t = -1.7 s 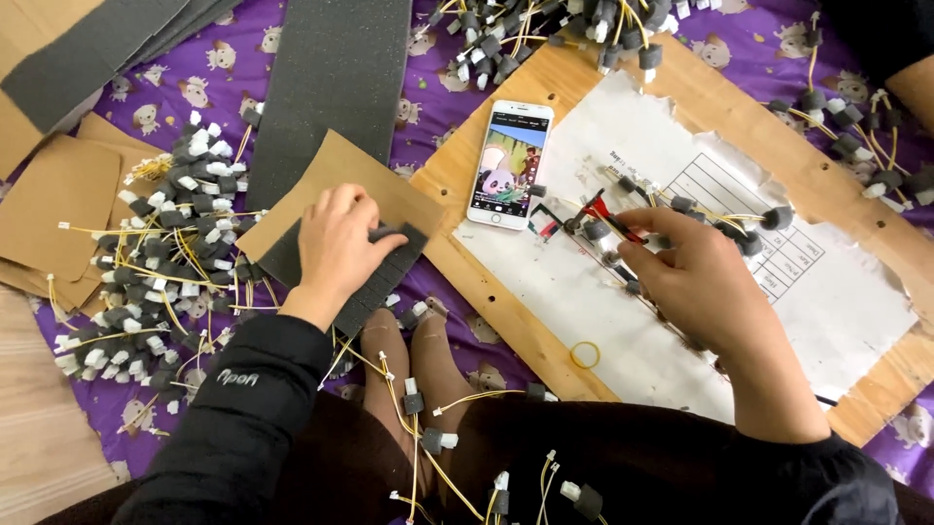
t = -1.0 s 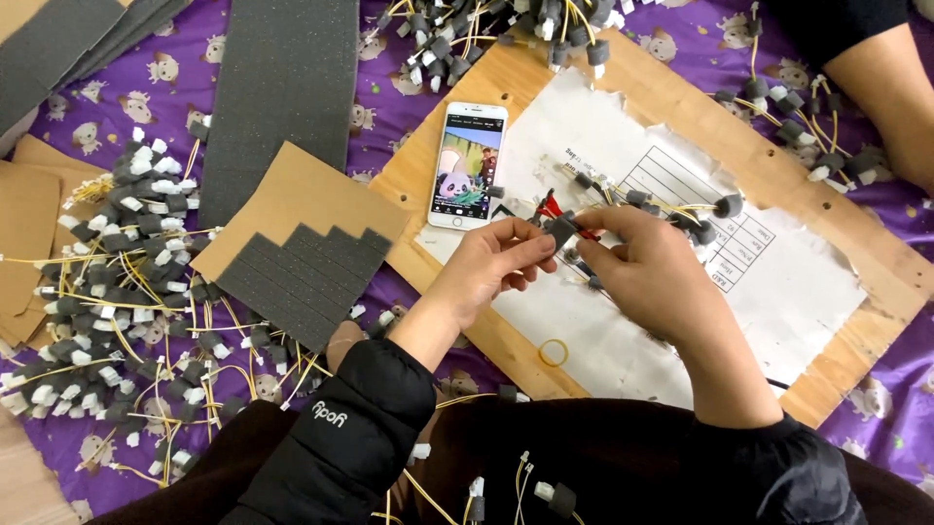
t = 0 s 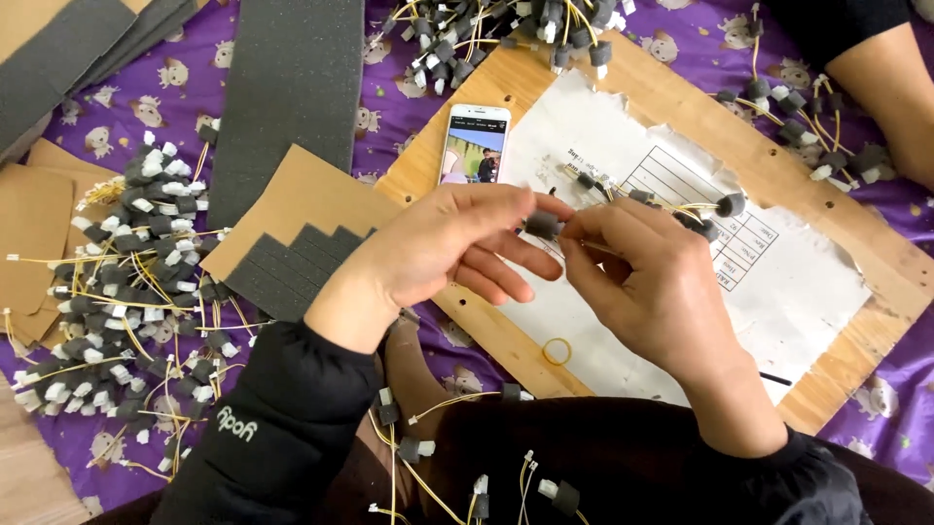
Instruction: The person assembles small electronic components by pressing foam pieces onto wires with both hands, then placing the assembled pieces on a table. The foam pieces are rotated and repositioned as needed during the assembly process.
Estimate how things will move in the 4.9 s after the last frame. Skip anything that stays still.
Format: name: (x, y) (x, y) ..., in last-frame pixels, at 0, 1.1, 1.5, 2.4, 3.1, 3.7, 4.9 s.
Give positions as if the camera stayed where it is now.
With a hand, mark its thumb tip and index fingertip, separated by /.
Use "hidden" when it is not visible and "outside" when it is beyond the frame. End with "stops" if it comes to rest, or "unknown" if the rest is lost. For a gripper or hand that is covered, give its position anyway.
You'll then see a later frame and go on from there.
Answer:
yellow wire with white connectors: (566, 236) (560, 228) (544, 241) hidden hidden hidden hidden
small grey foam piece: (541, 226) (537, 219) (522, 233) hidden hidden hidden hidden
yellow wire with white connectors: hidden hidden hidden hidden (527, 334) (519, 290) (559, 220)
yellow wire with white connectors: hidden hidden hidden hidden (566, 364) (554, 336) (554, 336)
left hand: (521, 193)/(564, 214) (532, 233)/(531, 158) (480, 169)/(530, 151) (633, 361)/(648, 353) (516, 348)/(527, 348) (518, 303)/(533, 308) (362, 238)/(364, 226)
right hand: (576, 250)/(570, 240) (570, 241)/(570, 234) (551, 243)/(549, 245) (623, 208)/(610, 207) (572, 344)/(534, 316) (545, 267)/(518, 248) (567, 236)/(561, 219)

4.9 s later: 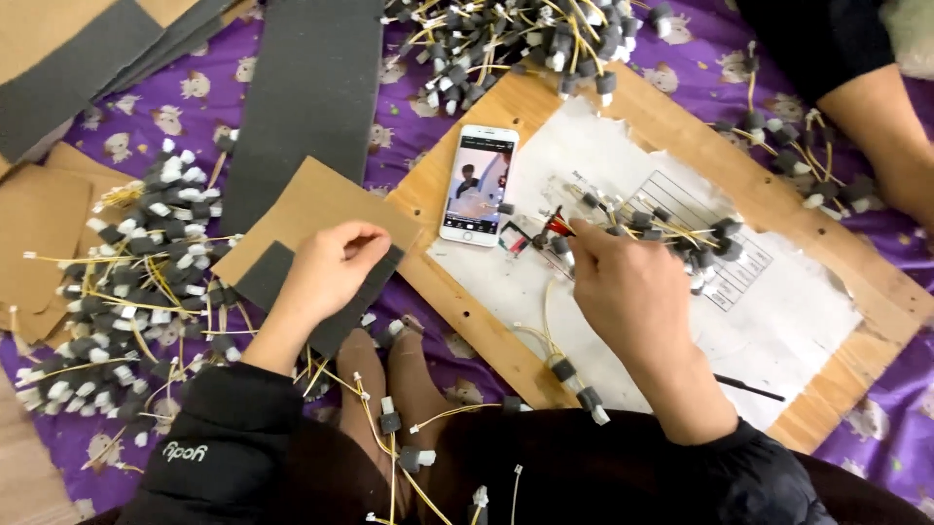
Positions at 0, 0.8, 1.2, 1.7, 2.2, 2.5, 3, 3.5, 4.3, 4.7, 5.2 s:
brown backing sheet with grey foam pieces: (299, 230) (304, 235) (327, 214) (314, 220) stops
yellow wire with white connectors: (572, 232) (568, 229) (584, 236) (583, 234) (589, 238) (590, 232) (584, 246) (606, 202) (624, 204) (623, 205) (614, 205)
small grey foam piece: hidden (389, 254) (383, 251) (568, 241) (576, 239) (575, 232) (564, 251) (582, 199) (615, 175) (614, 177) (607, 178)
left hand: (384, 245)/(385, 235) (392, 264)/(386, 246) (422, 257)/(394, 252) (564, 246)/(555, 237) (573, 241)/(565, 242) (579, 231)/(568, 234) (554, 229)/(553, 253) (558, 220)/(594, 268) (467, 195)/(471, 182) (444, 166)/(439, 139) (452, 196)/(459, 183)
right hand: (580, 246)/(573, 231) (581, 257)/(577, 230) (595, 261)/(589, 229) (595, 258)/(585, 229) (597, 262)/(584, 232) (600, 254)/(585, 225) (599, 268)/(584, 238) (609, 202)/(607, 193) (631, 218)/(625, 215) (631, 219)/(625, 214) (624, 216)/(623, 209)

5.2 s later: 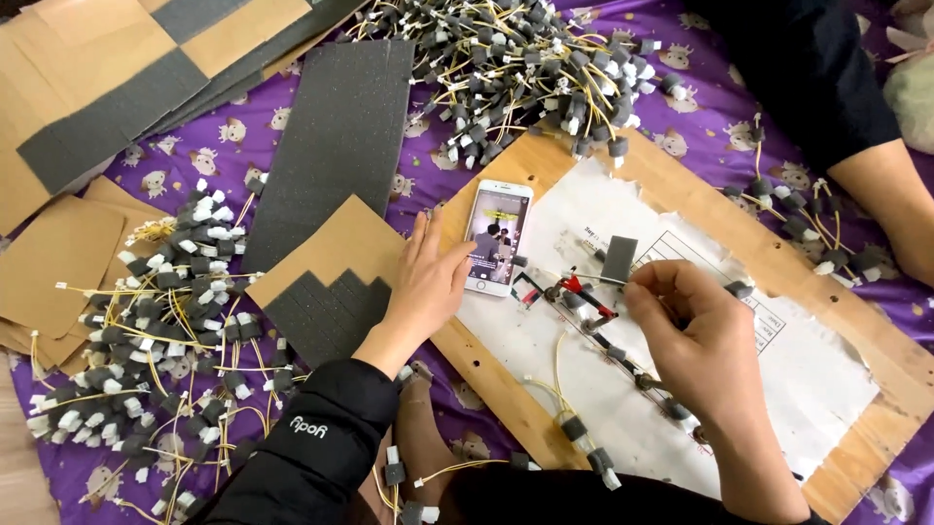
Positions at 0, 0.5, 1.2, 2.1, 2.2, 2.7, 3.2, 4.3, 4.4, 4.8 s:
yellow wire with white connectors: (625, 284) (622, 288) (613, 296) (592, 310) (578, 322) (545, 345) (546, 336) (527, 348) (528, 346) (544, 347)
small grey foam piece: (619, 260) (615, 263) (604, 271) (581, 288) (567, 300) (530, 332) (528, 320) (518, 330) (519, 328) (531, 342)
left hand: (467, 259)/(474, 247) (470, 273)/(475, 257) (467, 287)/(469, 274) (481, 291)/(487, 282) (502, 322)/(519, 330) (535, 339)/(537, 320) (473, 296)/(479, 346) (486, 290)/(510, 303) (494, 299)/(511, 301) (535, 374)/(541, 313)
right hand: (634, 296)/(633, 289) (628, 298)/(625, 295) (620, 307)/(618, 303) (600, 321)/(598, 312) (589, 335)/(583, 330) (561, 357)/(550, 349) (558, 345)/(549, 338) (536, 347)/(535, 348) (535, 345)/(536, 344) (551, 345)/(552, 359)

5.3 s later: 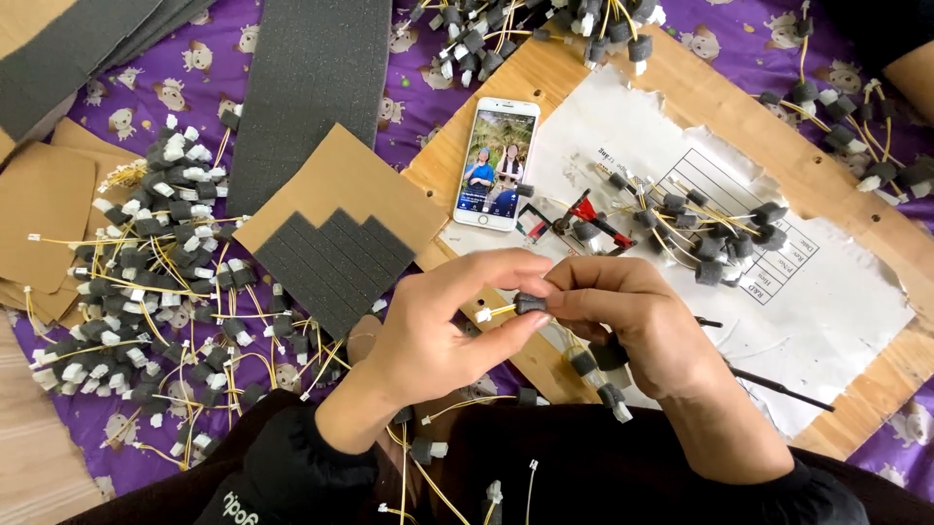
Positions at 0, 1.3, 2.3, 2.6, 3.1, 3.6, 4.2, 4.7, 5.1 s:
yellow wire with white connectors: (574, 344) (561, 346) (513, 311) (507, 314) (502, 319) (503, 311) (547, 305) (648, 189) (630, 203)
yellow wire with white connectors: (598, 384) (536, 335) (504, 296) (502, 304) (487, 307) (476, 304) (472, 310) (459, 299) (445, 304)
left hand: (534, 315)/(549, 265) (522, 321)/(511, 326) (530, 328)/(527, 312) (527, 335)/(522, 323) (512, 324)/(510, 328) (498, 322)/(504, 318) (498, 337)/(502, 331) (487, 318)/(490, 326) (497, 323)/(489, 308)
right hand: (547, 299)/(553, 317) (576, 378)/(584, 344) (541, 343)/(541, 347) (544, 340)/(542, 346) (532, 330)/(539, 330) (523, 322)/(531, 328) (530, 302)/(536, 310) (660, 210)/(653, 185) (647, 220)/(636, 211)

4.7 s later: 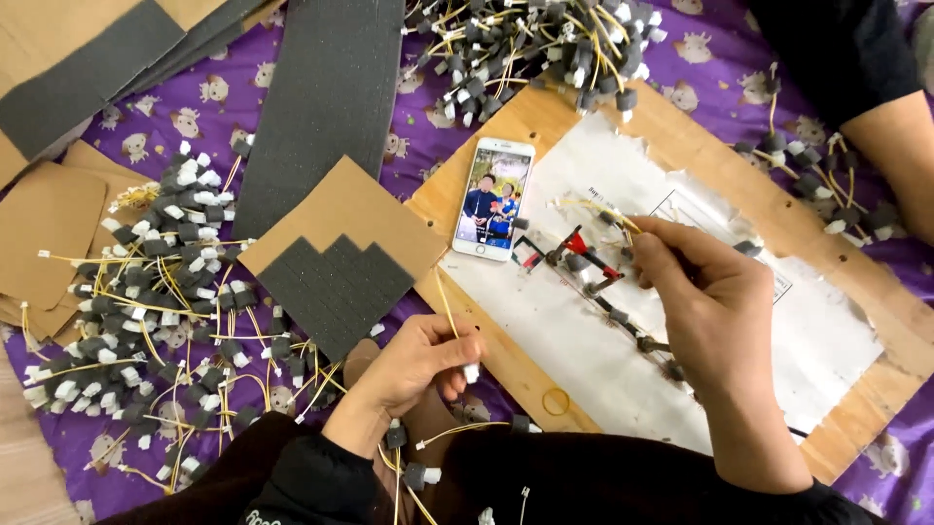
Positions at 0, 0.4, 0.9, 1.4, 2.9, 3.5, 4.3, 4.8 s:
brown backing sheet with grey foam pieces: (341, 260) (341, 260) (341, 260) (350, 255) (383, 291) (400, 334) stops
yellow wire with white connectors: (630, 225) (615, 236) (603, 262) (593, 249) (585, 254) (587, 255) (590, 257) (597, 265)
yellow wire with white connectors: (452, 324) (440, 329) (475, 352) (510, 376) stops
small grey foam piece: hidden hidden hidden hidden (362, 323) (366, 356) (367, 373) (568, 289)
left hand: (479, 343)/(482, 351) (489, 348)/(481, 333) (521, 372)/(501, 344) (311, 240)/(275, 207) (383, 328)/(348, 315) (388, 377)/(372, 321) (380, 372)/(359, 375) (559, 300)/(559, 293)
right hand: (642, 245)/(635, 221) (630, 253)/(620, 244) (608, 272)/(611, 270) (604, 272)/(589, 235) (600, 275)/(601, 265) (599, 278)/(600, 268) (602, 280)/(603, 266) (605, 285)/(602, 270)

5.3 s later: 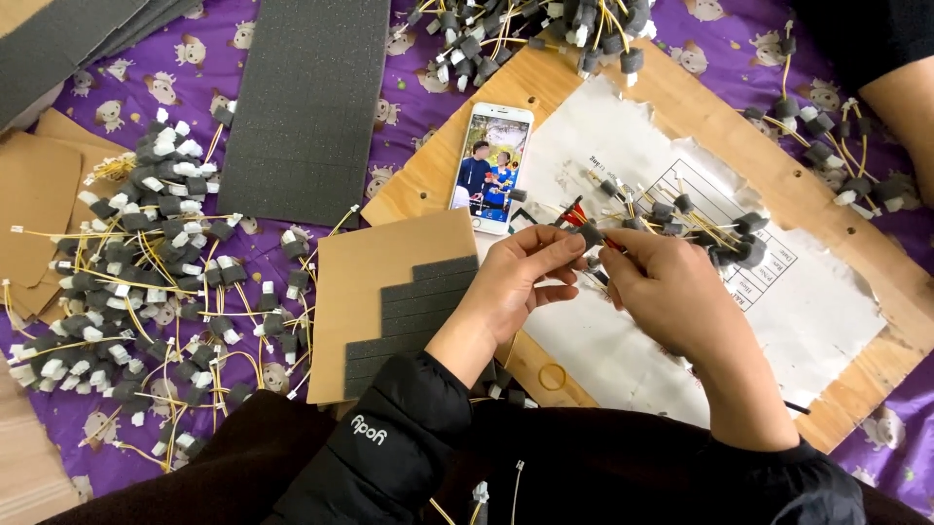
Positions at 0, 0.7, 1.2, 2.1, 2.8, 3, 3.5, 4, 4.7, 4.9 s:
yellow wire with white connectors: (603, 239) (605, 241) (603, 241) (613, 240) (560, 257) (555, 260) (551, 264) (553, 289) (583, 275) (711, 186)
small grey foam piece: (588, 235) (589, 239) (587, 239) (596, 240) (542, 267) (538, 259) (534, 253) (537, 291) (568, 274) (697, 177)
left hand: (578, 242)/(573, 245) (576, 241)/(572, 246) (575, 244)/(571, 248) (580, 246)/(581, 283) (526, 249)/(545, 242) (543, 276)/(545, 228) (493, 240)/(524, 205) (537, 310)/(557, 257) (535, 279)/(547, 241) (467, 192)/(474, 176)
right hand: (609, 262)/(600, 241) (616, 262)/(602, 244) (614, 265)/(599, 244) (626, 249)/(621, 239) (577, 264)/(566, 259) (567, 269)/(565, 262) (561, 270)/(556, 266) (560, 298)/(551, 301) (595, 288)/(586, 297) (715, 203)/(712, 188)

